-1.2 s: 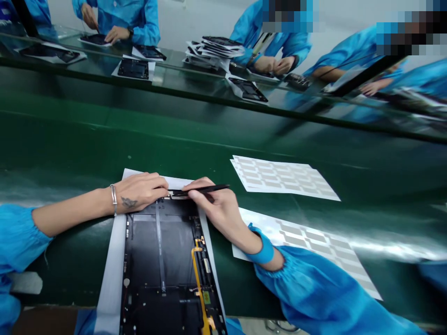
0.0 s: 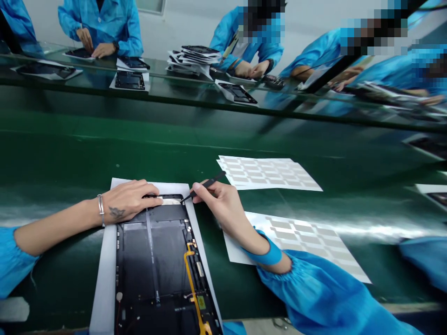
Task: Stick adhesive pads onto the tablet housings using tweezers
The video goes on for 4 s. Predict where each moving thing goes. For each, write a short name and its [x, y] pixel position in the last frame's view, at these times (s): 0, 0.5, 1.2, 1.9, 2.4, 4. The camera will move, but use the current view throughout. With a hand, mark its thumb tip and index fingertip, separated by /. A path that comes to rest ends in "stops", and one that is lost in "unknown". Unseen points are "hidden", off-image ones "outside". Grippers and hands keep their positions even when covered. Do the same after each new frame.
black tweezers: [204, 186] [200, 183] [193, 198] [235, 184] [215, 201] [252, 182]
left hand: [147, 201]/[161, 203] [158, 203]/[175, 199] [140, 208]/[160, 209] [161, 196]/[163, 197] [160, 198]/[169, 197] [143, 184]/[136, 187]
right hand: [191, 183]/[192, 196] [187, 186]/[179, 194] [180, 199]/[175, 202] [214, 183]/[204, 181] [199, 199]/[190, 195] [237, 184]/[226, 178]

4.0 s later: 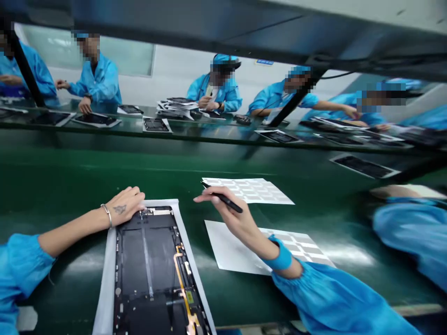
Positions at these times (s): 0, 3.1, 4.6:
black tweezers: [222, 197] [219, 240] hidden
black tablet housing with white liner: [154, 270] [92, 138] [92, 138]
black tablet housing with white liner: [365, 167] [365, 167] [239, 148]
left hand: [143, 204]/[137, 206] [110, 306]/[123, 268] [200, 228]/[215, 218]
right hand: [212, 199]/[205, 195] [210, 244]/[198, 238] [218, 154]/[221, 149]

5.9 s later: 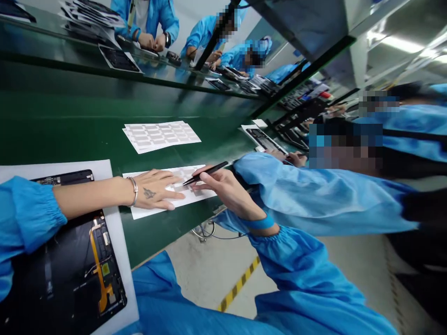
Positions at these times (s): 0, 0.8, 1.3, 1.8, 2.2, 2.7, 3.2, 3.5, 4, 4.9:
black tweezers: [206, 173] [197, 169] [193, 169] [211, 152] [92, 154] [81, 159] [79, 159] [80, 159] [79, 159] [79, 171]
black tablet housing with white liner: [59, 256] [59, 256] [59, 256] [59, 256] [81, 266] [50, 270] stops
small silver adhesive pad: hidden hidden [180, 187] [181, 168] [75, 184] [70, 191] [69, 191] [70, 191] [69, 191] [66, 190]
left hand: [171, 207]/[183, 198] [174, 207]/[184, 201] [173, 206]/[184, 202] [155, 198]/[167, 185] [47, 193]/[57, 190] [47, 195]/[61, 199] [46, 195]/[62, 199] [46, 195]/[63, 199] [45, 196]/[64, 196] [40, 196]/[62, 196]
right hand: [198, 175]/[193, 177] [189, 170]/[188, 177] [186, 171]/[186, 178] [205, 148]/[198, 157] [76, 152]/[91, 166] [64, 160]/[84, 174] [62, 160]/[85, 176] [63, 160]/[85, 176] [62, 160]/[84, 176] [60, 175]/[71, 185]

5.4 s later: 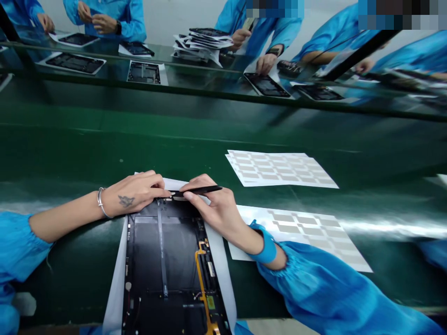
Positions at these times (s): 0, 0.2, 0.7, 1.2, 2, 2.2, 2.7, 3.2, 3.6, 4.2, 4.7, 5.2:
black tweezers: [197, 191] [196, 189] [222, 184] [221, 182] [230, 174] [210, 179] [202, 191] [207, 194] [229, 191] [221, 210] [214, 206] [179, 191]
black tablet housing with white liner: [172, 265] [172, 265] [172, 265] [172, 265] [172, 265] [172, 265] [172, 265] [172, 265] [172, 265] [172, 265] [167, 282] [166, 290]
left hand: [155, 193]/[167, 198] [155, 194]/[167, 197] [161, 195]/[171, 197] [163, 198]/[171, 197] [168, 197]/[187, 195] [166, 198]/[184, 193] [153, 200]/[169, 203] [155, 202]/[170, 203] [157, 202]/[169, 202] [182, 193]/[183, 186] [170, 190]/[177, 183] [165, 192]/[174, 181]
right hand: [184, 191]/[178, 196] [184, 190]/[178, 194] [210, 182]/[203, 190] [211, 180]/[205, 187] [219, 171]/[207, 175] [203, 180]/[191, 182] [190, 191]/[184, 201] [197, 196]/[191, 198] [220, 192]/[212, 191] [205, 201]/[192, 197] [204, 204]/[187, 200] [183, 205]/[169, 203]

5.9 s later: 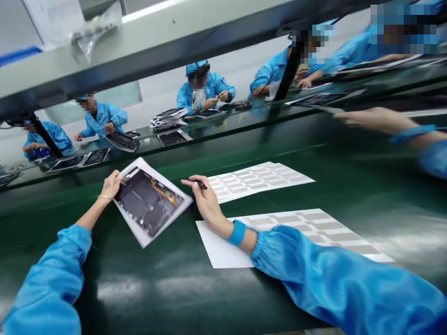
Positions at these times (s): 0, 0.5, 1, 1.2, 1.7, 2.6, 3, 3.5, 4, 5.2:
black tweezers: [200, 184] [189, 188] [188, 188] [187, 184] [182, 196] [184, 192] [183, 200] [184, 201] [185, 203] hidden
black tablet housing with white liner: [149, 200] [124, 172] [71, 182] stops
black tablet housing with white liner: hidden [292, 118] [292, 118] [292, 118] [292, 118] [292, 118] [292, 118] [292, 118] [292, 118] [237, 146]
left hand: [129, 182]/[127, 180] [131, 188]/[130, 179] [198, 265]/[212, 245] [197, 252]/[210, 236] [196, 242]/[206, 228] [196, 242]/[205, 226] [197, 246]/[207, 230] [199, 248]/[210, 231] [199, 249]/[211, 232] [213, 265]/[217, 243]
right hand: [193, 181]/[190, 181] [184, 187]/[180, 187] [179, 186]/[175, 189] [177, 183]/[174, 184] [168, 199]/[166, 194] [172, 196]/[171, 195] [172, 203]/[168, 198] [173, 203]/[170, 200] [174, 204]/[171, 202] [224, 152]/[226, 146]

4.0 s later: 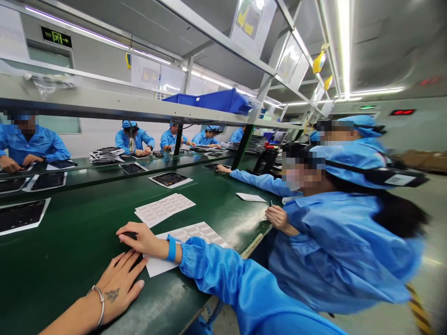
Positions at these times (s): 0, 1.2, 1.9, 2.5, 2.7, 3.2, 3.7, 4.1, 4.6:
black tweezers: [129, 234] hidden hidden [187, 210] [200, 220] [202, 227] [200, 227] [199, 226] [196, 227]
black tablet housing with white liner: [170, 179] [162, 187] [131, 192] [99, 310] [101, 318] outside stops
left hand: [141, 281]/[149, 259] [152, 293]/[154, 269] [119, 217]/[124, 200] outside outside [189, 265]/[195, 255] [192, 263]/[200, 258] stops
right hand: [119, 237]/[116, 236] [154, 190]/[155, 186] [137, 196]/[134, 195] [175, 210]/[174, 209] [192, 219]/[190, 224] [195, 226]/[195, 233] [193, 227]/[195, 235] stops

